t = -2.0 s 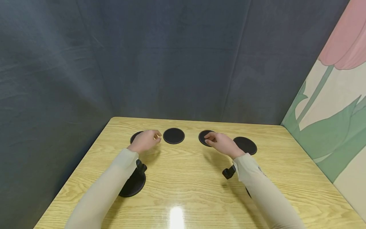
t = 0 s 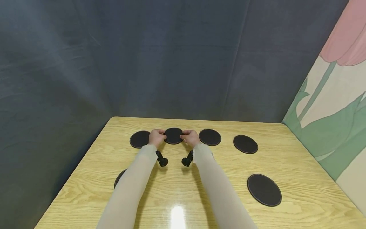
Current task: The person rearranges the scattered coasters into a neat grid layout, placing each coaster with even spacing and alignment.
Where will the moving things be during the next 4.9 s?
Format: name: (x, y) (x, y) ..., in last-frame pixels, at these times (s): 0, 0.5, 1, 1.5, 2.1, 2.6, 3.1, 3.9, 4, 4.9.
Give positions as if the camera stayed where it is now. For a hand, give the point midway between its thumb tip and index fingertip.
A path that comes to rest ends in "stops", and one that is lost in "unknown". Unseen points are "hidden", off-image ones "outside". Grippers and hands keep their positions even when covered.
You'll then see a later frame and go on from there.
round black coaster: (173, 135) (174, 137) (174, 137) (175, 140) (176, 145) stops
left hand: (170, 134) (170, 135) (169, 135) (170, 139) (171, 144) stops
right hand: (185, 134) (187, 136) (187, 137) (188, 140) (189, 145) (189, 146) stops

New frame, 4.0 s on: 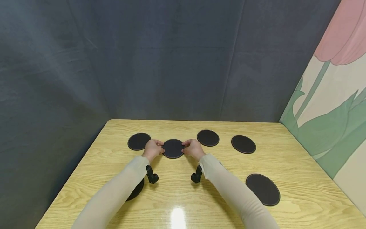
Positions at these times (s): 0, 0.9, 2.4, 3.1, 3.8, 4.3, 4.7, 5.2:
left hand: (169, 148) (169, 148) (197, 132) (202, 133) (204, 136) stops
right hand: (186, 149) (186, 149) (218, 131) (221, 131) (221, 134) (220, 136) stops

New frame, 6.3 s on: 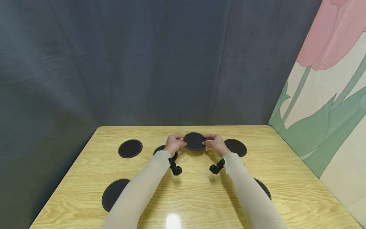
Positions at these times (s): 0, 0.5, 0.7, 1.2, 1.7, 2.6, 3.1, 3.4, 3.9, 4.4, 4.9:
round black coaster: (194, 141) (190, 142) (190, 144) (191, 149) (190, 151) stops
left hand: (190, 140) (186, 141) (185, 143) (186, 149) (186, 151) stops
right hand: (207, 139) (203, 140) (202, 141) (203, 146) (202, 148) (202, 150) stops

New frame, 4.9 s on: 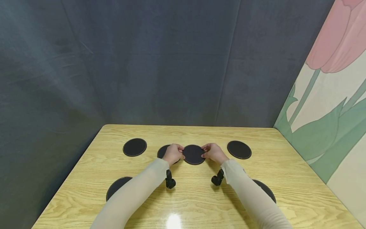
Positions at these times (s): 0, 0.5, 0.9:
left hand: (189, 153) (188, 148) (172, 135)
right hand: (206, 153) (203, 146) (185, 136)

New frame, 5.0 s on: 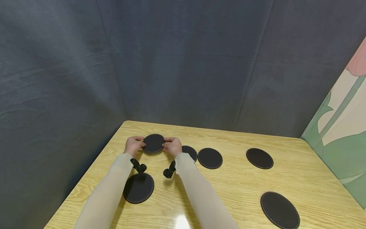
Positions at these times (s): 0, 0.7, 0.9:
round black coaster: (154, 143) (161, 139) (165, 138)
left hand: (149, 141) (155, 138) (159, 137)
right hand: (167, 142) (175, 138) (180, 137)

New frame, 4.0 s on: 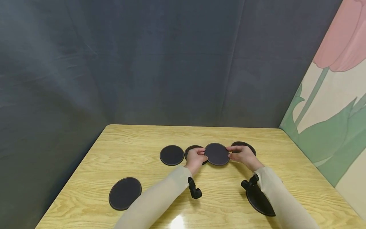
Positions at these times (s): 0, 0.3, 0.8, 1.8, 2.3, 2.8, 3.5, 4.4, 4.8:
left hand: (211, 154) (214, 155) (217, 156) (216, 157) (217, 157) (217, 158) (217, 157) (233, 145) (239, 146)
right hand: (232, 152) (235, 153) (236, 154) (236, 155) (236, 155) (236, 154) (236, 154) (252, 145) (259, 146)

